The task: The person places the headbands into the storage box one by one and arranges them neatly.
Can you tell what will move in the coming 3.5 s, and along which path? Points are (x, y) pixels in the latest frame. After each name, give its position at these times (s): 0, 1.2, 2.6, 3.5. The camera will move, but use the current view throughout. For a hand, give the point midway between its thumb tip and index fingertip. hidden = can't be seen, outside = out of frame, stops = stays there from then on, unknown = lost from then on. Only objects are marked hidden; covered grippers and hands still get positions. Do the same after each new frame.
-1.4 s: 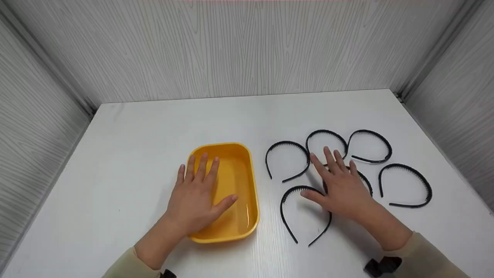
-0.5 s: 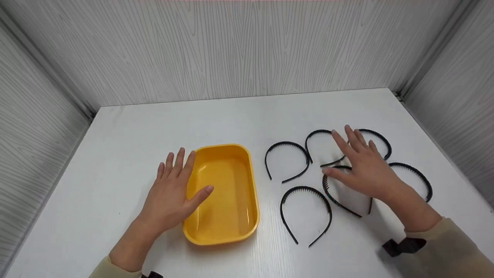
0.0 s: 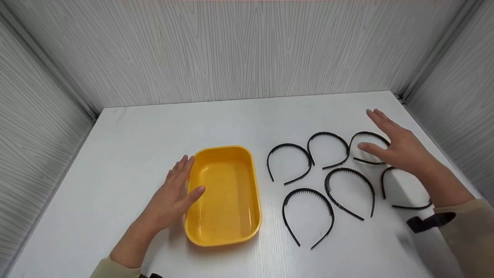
black toothed headband: (371, 148) (371, 148) (372, 147) (361, 130)
right hand: (361, 126) (366, 127) (363, 128) (353, 108)

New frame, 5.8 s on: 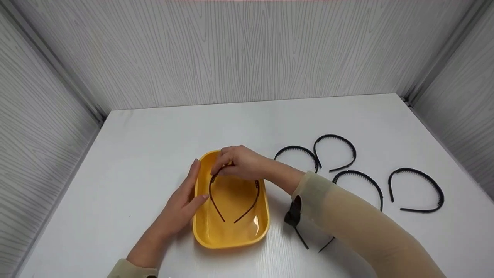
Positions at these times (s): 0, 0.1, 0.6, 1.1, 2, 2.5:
right hand: (212, 170) (212, 171) (212, 176) (210, 180) (211, 182) (210, 177)

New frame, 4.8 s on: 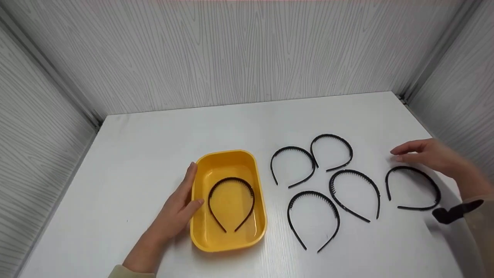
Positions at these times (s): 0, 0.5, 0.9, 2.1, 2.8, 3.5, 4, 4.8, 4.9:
black toothed headband: (413, 188) (413, 188) (413, 188) (413, 187) (413, 186) (412, 185) (413, 182) (397, 164) (391, 161)

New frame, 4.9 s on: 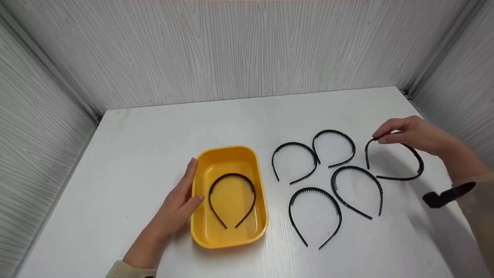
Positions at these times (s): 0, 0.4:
black toothed headband: (394, 158) (365, 148)
right hand: (373, 135) (346, 126)

